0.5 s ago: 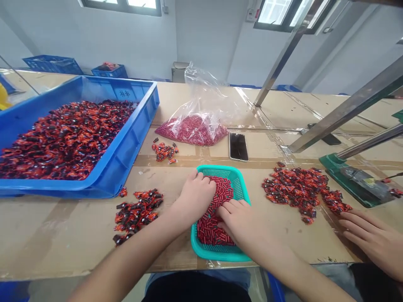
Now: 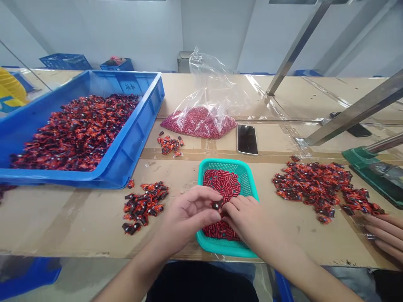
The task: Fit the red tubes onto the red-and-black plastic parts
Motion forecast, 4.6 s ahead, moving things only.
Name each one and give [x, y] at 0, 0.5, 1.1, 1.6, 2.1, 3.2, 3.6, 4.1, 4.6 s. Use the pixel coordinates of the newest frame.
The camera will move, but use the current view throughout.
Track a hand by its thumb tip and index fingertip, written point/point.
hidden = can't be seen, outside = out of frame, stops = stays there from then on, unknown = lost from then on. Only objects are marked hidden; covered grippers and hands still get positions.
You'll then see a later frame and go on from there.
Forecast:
red-and-black plastic part: [217, 206] [207, 244] [207, 245] [214, 259] [221, 276] hidden hidden hidden hidden
red-and-black plastic part: hidden hidden hidden hidden hidden hidden [185, 216] [201, 235] [209, 253]
small red tube: hidden hidden hidden hidden hidden hidden hidden [215, 238] [212, 251]
left hand: [221, 208]/[221, 203] [211, 245]/[214, 236] [202, 255]/[211, 251] [209, 286]/[227, 281] [214, 274]/[215, 268] [165, 198]/[165, 199] [183, 219]/[187, 216] [199, 238]/[198, 233] [198, 250]/[205, 269]
right hand: [227, 211]/[227, 216] [225, 218]/[222, 219] [220, 253]/[207, 255] [209, 287]/[205, 295] [229, 290]/[208, 255] [281, 181]/[291, 175] [218, 212]/[217, 217] [217, 237]/[217, 244] [211, 252]/[223, 249]

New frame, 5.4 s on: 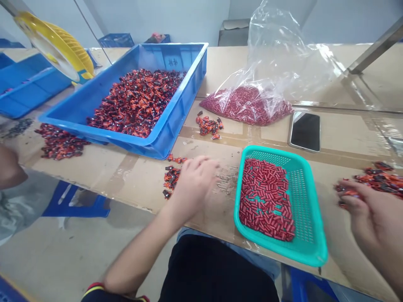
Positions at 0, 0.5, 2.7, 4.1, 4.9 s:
red-and-black plastic part: hidden [226, 179] [331, 198] hidden hidden
left hand: [216, 176]/[221, 168] [224, 180]/[225, 181] [222, 200]/[229, 201] [254, 222]/[239, 229] [259, 244]/[271, 248]
right hand: [339, 196]/[331, 187] [281, 204]/[271, 195] [324, 204]/[314, 189] [275, 206]/[266, 203] [274, 265]/[261, 235]

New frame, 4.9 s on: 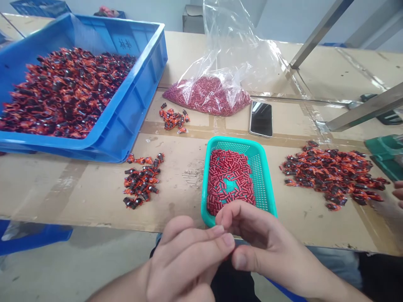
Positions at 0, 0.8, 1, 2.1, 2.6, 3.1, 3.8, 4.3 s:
red-and-black plastic part: hidden hidden hidden [204, 225] [216, 231] [230, 251] hidden hidden
left hand: [215, 244]/[226, 245] [166, 195]/[170, 192] [146, 192]/[151, 193] [210, 229]/[207, 224] [207, 236]/[217, 241] [215, 275]/[223, 293] [149, 184]/[158, 184] [192, 212]/[197, 207]

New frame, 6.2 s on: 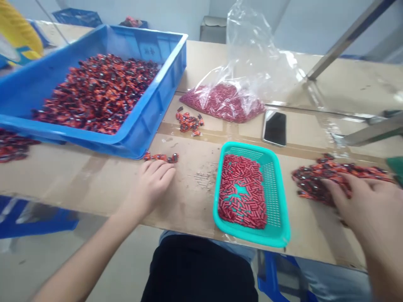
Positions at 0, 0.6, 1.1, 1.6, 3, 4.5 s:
red-and-black plastic part: hidden [212, 196] [221, 210] [239, 238] [252, 257] [256, 249]
small red tube: hidden hidden hidden [244, 237] hidden [264, 246]
left hand: [168, 173]/[178, 174] [215, 196]/[218, 191] [215, 217]/[219, 213] [236, 242]/[229, 250] [248, 245]/[256, 245] [238, 235]/[252, 237]
right hand: [325, 174]/[340, 171] [240, 200]/[238, 206] [251, 207]/[241, 203] [250, 237]/[253, 247] [261, 260]/[240, 281] [262, 246]/[259, 245]

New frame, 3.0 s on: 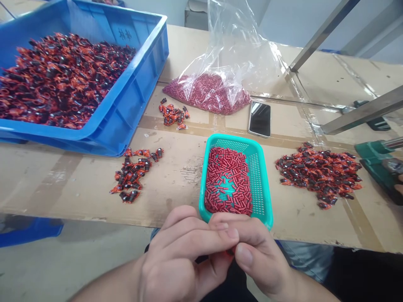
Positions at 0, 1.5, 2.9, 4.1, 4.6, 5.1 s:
red-and-black plastic part: [230, 251] [234, 243] [244, 251] [241, 243] hidden hidden
left hand: [228, 239]/[235, 239] [217, 230]/[230, 231] [248, 244]/[233, 265] [233, 234]/[206, 261] [138, 200]/[136, 202] [139, 201]/[142, 187]
right hand: [236, 255]/[219, 276] [241, 238]/[236, 239] [254, 253]/[224, 258] [245, 238]/[233, 273] unknown

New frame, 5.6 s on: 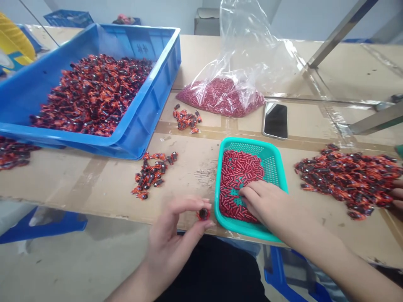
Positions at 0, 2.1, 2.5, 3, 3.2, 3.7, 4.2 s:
red-and-black plastic part: hidden [172, 206] [205, 217] [228, 227] [232, 231] [235, 241] [251, 256]
small red tube: hidden hidden hidden [236, 231] [236, 234] [238, 239] [255, 253]
left hand: [205, 219]/[203, 211] [164, 206]/[171, 203] [205, 220]/[202, 218] [217, 226]/[227, 232] [216, 234]/[230, 238] [224, 232]/[220, 264] [241, 244]/[249, 255]
right hand: [244, 195]/[243, 198] [242, 205]/[231, 194] [236, 197]/[235, 202] [242, 235]/[246, 248] [243, 233]/[245, 250] [235, 241]/[238, 236] [247, 265]/[235, 258]

